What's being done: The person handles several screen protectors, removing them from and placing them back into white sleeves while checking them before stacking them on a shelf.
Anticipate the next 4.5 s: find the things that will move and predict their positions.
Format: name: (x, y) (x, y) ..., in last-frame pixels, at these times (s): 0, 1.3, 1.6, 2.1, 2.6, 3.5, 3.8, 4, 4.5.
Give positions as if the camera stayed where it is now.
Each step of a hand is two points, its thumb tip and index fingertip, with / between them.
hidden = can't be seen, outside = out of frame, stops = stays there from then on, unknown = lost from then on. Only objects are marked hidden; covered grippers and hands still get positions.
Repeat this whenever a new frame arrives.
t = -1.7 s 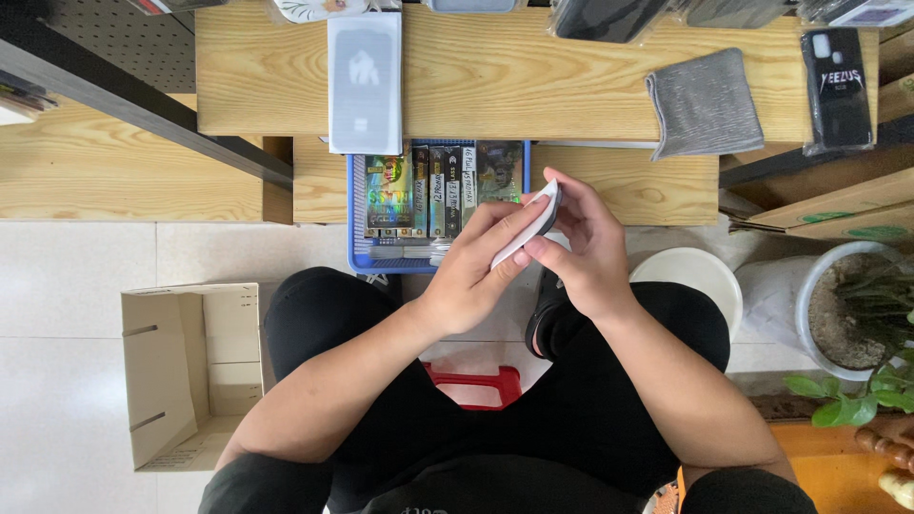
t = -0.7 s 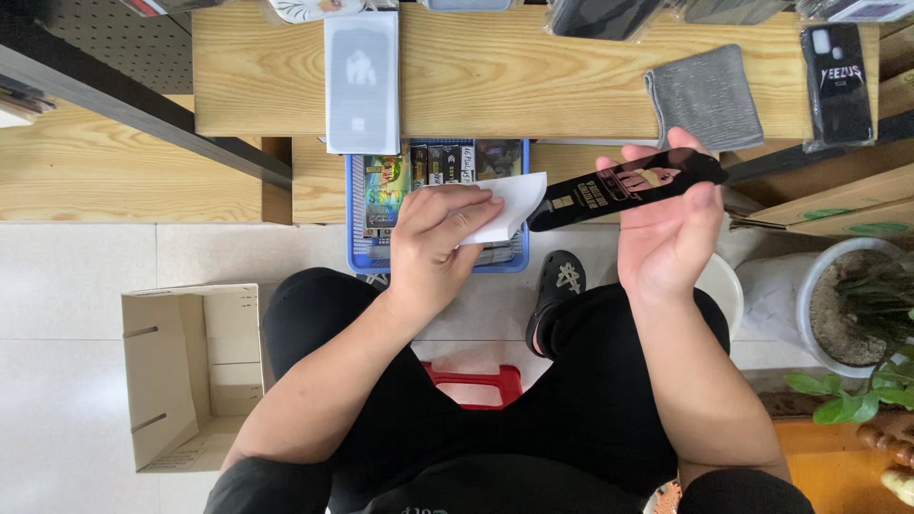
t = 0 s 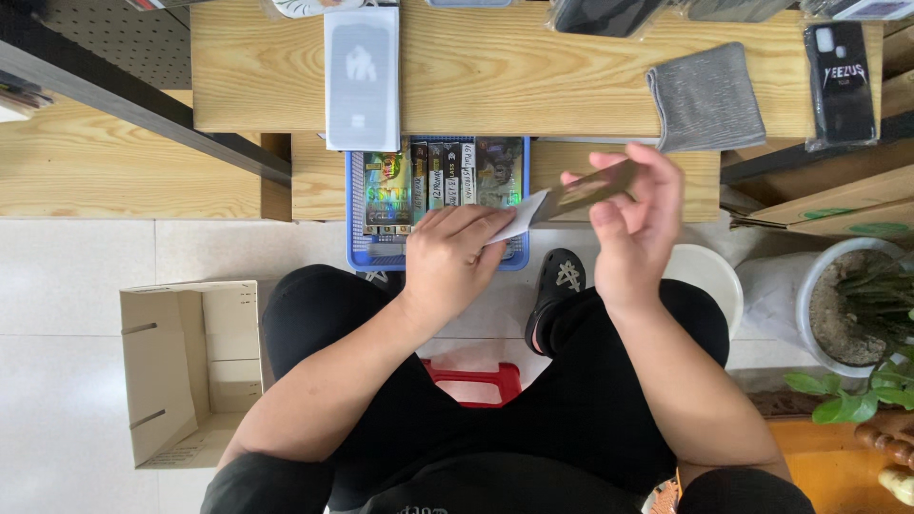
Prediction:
white translucent sleeve: (514, 221) (501, 251) (470, 243) (523, 230) (515, 261) (471, 178) (395, 109) (343, 85) (362, 73)
left hand: (502, 229)/(512, 216) (505, 213)/(504, 214) (430, 174)/(446, 200) (508, 230)/(493, 240) (522, 234)/(503, 250) (464, 188)/(445, 148) (394, 126)/(371, 89) (339, 95)/(337, 62) (400, 104)/(350, 62)
right hand: (600, 198)/(635, 146) (525, 231)/(535, 176) (459, 303)/(456, 314) (507, 240)/(495, 248) (544, 205)/(546, 221) (484, 233)/(484, 270) (481, 240)/(477, 266) (474, 256)/(476, 273) (501, 169)/(498, 181)

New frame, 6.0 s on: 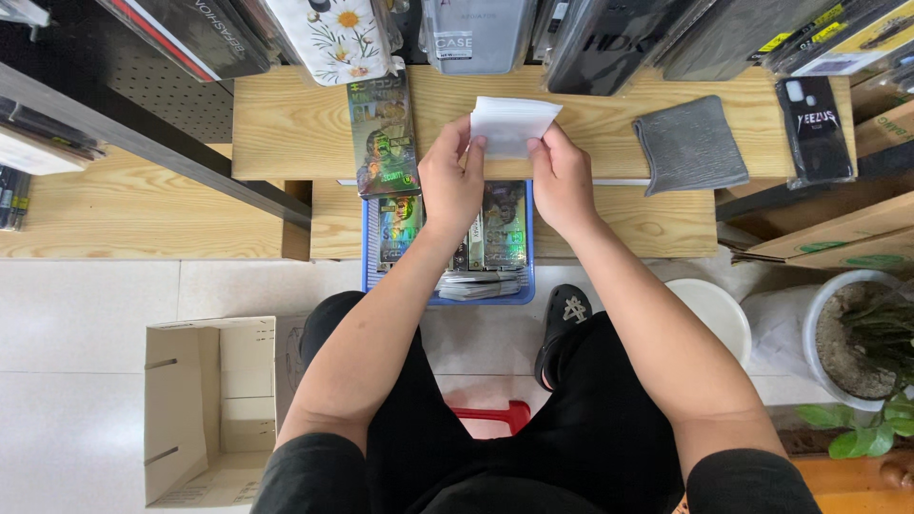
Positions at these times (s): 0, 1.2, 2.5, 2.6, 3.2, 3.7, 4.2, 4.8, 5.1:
stack of white sleeved screen protectors: (511, 128) (496, 221) (467, 232) (466, 233) (460, 229) (467, 227) (482, 209) (483, 185) (494, 153)
left hand: (477, 138)/(477, 117) (462, 198)/(470, 171) (473, 217)/(488, 206) (471, 214)/(485, 206) (465, 206)/(480, 209) (445, 210)/(465, 205) (443, 208)/(467, 188) (490, 186)/(487, 169) (487, 156)/(485, 147)
right hand: (536, 142)/(527, 116) (499, 234)/(502, 243) (510, 250)/(494, 267) (511, 248)/(495, 265) (523, 241)/(502, 258) (527, 238)/(504, 253) (543, 237)/(541, 252) (514, 188)/(517, 177) (505, 164)/(514, 148)

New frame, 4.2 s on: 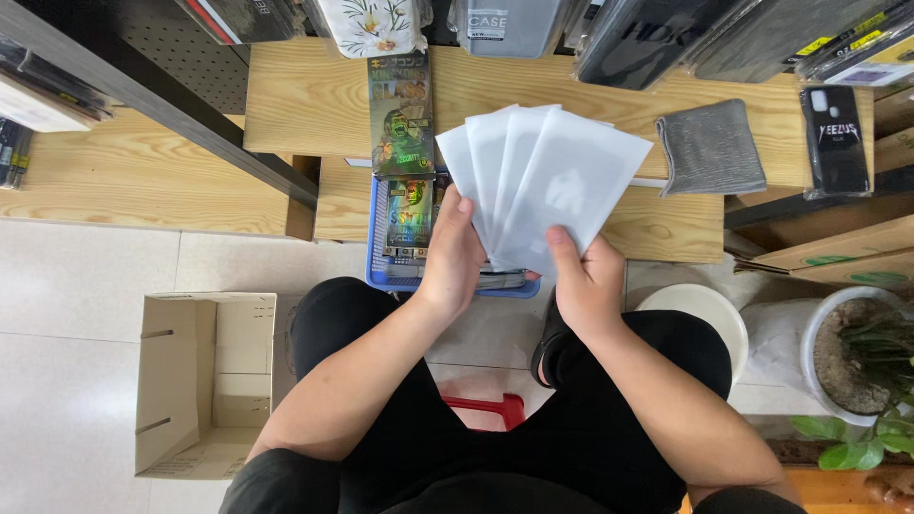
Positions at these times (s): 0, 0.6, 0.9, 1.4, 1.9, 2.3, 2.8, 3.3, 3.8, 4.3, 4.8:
stack of white sleeved screen protectors: (536, 188) (540, 157) (530, 135) (523, 117) (522, 139) (565, 162) (561, 210) (679, 166) (615, 199) (597, 198) (550, 238)
holographic green screen protector box: (401, 113) (401, 113) (401, 113) (401, 113) (403, 99) (482, 154) (497, 222) (497, 225) (508, 255) stops
left hand: (466, 194)/(489, 175) (514, 175)/(513, 157) (511, 145)/(509, 135) (515, 137)/(506, 113) (437, 125)/(411, 91) (490, 231)/(452, 151) (505, 255)/(505, 182) (487, 235)/(473, 210) (500, 252)/(486, 217) (492, 251)/(484, 218) (500, 253)/(492, 226)
right hand: (562, 231)/(558, 246) (536, 178)/(540, 168) (527, 154)/(538, 138) (517, 141)/(530, 135) (523, 170)/(531, 164) (546, 194)/(549, 176) (545, 246)/(543, 221) (634, 208)/(643, 177) (572, 224)/(585, 204) (557, 229)/(565, 219) (524, 251)/(539, 233)

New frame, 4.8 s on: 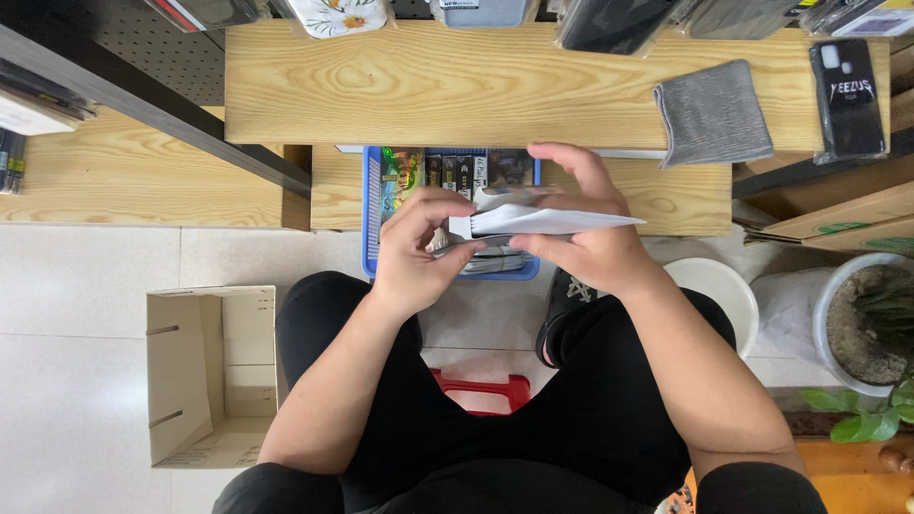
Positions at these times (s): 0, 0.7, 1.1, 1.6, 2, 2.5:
stack of white sleeved screen protectors: (536, 220) (495, 215) (498, 226) hidden hidden hidden
holographic green screen protector box: (493, 240) (492, 237) (498, 246) (502, 282) (492, 288) (488, 296)
left hand: (484, 237)/(473, 210) (474, 236)/(449, 195) (472, 247)/(451, 228) (478, 240)/(463, 209) (469, 240)/(473, 221) (452, 243)/(474, 239)
right hand: (509, 235)/(525, 215) (528, 229)/(539, 186) (531, 237)/(543, 216) (535, 213)/(527, 190) (531, 228)/(514, 217) (533, 232)/(507, 236)

